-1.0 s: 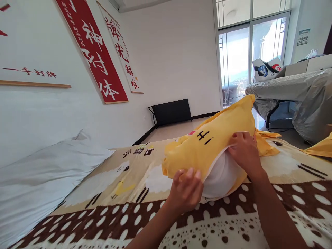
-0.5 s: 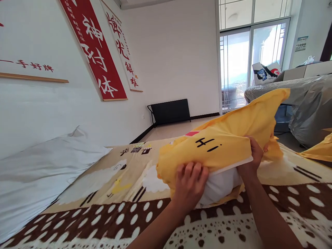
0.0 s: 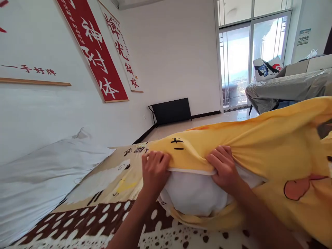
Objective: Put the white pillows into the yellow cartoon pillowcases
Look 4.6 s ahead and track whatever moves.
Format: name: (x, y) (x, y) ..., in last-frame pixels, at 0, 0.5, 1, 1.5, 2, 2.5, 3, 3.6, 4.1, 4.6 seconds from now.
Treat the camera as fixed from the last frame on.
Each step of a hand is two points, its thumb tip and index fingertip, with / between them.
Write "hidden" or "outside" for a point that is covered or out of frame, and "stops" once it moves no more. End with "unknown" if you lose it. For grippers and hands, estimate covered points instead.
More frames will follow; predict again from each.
yellow bunny pillowcase: (239, 156) (228, 148) (225, 151) (223, 149) (222, 153) (214, 144) (196, 153) (191, 159) (179, 204) (188, 214)
white pillow: (197, 192) (189, 179) (187, 184) (202, 179) (196, 171) (199, 177) (189, 173) (186, 193) hidden hidden
left hand: (162, 162)/(168, 167) (200, 203)/(207, 192) (212, 169)/(209, 160) (206, 158)/(206, 152) (174, 158)/(180, 151) (164, 153)/(163, 148) (161, 172)/(162, 167) (158, 188)/(160, 188) (97, 207)/(99, 174) (135, 190)/(126, 199)
right hand: (215, 164)/(208, 169) (209, 162)/(198, 159) (212, 160)/(201, 160) (213, 161)/(200, 160) (217, 151)/(208, 151) (244, 142)/(244, 144) (218, 153)/(217, 155) (232, 172)/(234, 172) (301, 140)/(290, 124) (248, 146)/(248, 151)

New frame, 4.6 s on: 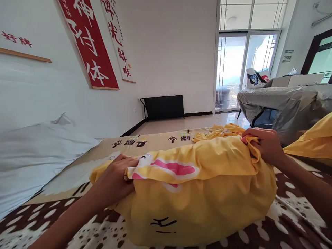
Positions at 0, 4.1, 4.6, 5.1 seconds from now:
yellow bunny pillowcase: (195, 190) hidden hidden (198, 71)

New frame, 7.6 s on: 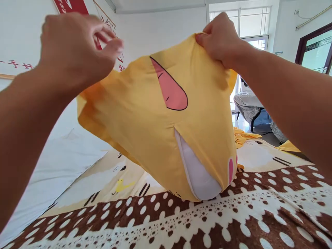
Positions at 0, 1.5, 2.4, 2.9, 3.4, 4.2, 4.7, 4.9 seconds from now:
yellow bunny pillowcase: (174, 121) (122, 140) (172, 166) (172, 167) (164, 177) (173, 171) (170, 173) (173, 173)
white pillow: (196, 173) (171, 152) (207, 187) (203, 188) (202, 186) (185, 155) (162, 163) (172, 161)
right hand: (199, 39)/(211, 39) (216, 104)/(218, 107) (243, 128)/(244, 132) (229, 114)/(232, 121) unknown

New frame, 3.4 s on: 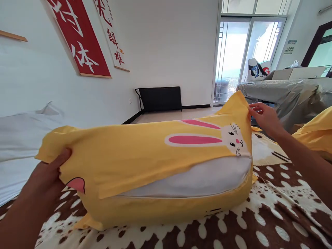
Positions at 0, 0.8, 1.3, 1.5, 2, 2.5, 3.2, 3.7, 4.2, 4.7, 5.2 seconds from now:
yellow bunny pillowcase: (158, 166) (170, 162) (167, 166) (169, 163) (177, 163) (187, 187) (189, 149) (182, 162) (182, 159) (169, 156) (165, 153)
white pillow: (200, 178) (185, 145) (158, 153) (170, 150) (180, 147) (210, 149) (198, 98) (179, 151) (182, 148) (179, 162) (185, 166)
left hand: (84, 145)/(76, 140) (179, 182)/(188, 169) unknown

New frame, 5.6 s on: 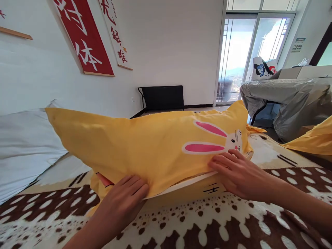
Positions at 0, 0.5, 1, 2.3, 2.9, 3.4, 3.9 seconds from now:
yellow bunny pillowcase: (161, 156) (159, 156) (161, 154) (163, 157) (155, 165) (159, 156) (159, 157)
white pillow: (190, 173) (198, 179) hidden (191, 158) hidden hidden (172, 186)
left hand: (143, 190)/(142, 202) (139, 199)/(135, 213) (143, 183)/(134, 190) (163, 186)/(168, 185) (146, 205)/(143, 208) (155, 197)/(139, 205) (148, 189)/(142, 204)
right hand: (223, 177)/(210, 168) (217, 165)/(211, 159) (256, 149)/(246, 146) (216, 143)/(210, 143) (232, 174)/(232, 173) (195, 196)/(188, 193) (198, 185)/(192, 184)

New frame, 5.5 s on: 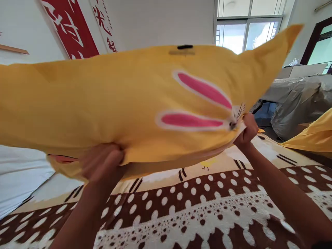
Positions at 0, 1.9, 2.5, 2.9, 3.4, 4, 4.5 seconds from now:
yellow bunny pillowcase: (148, 111) (171, 148) (152, 178) (151, 177) (153, 178) (162, 177) (184, 169)
white pillow: hidden (216, 197) (192, 207) (195, 206) (199, 207) (202, 212) (220, 205)
right hand: (240, 127)/(238, 132) (288, 28)/(294, 57) (246, 115)/(248, 118) (251, 114)/(248, 116) (257, 118)/(253, 119) (251, 120)/(247, 120) (272, 124)/(270, 121)

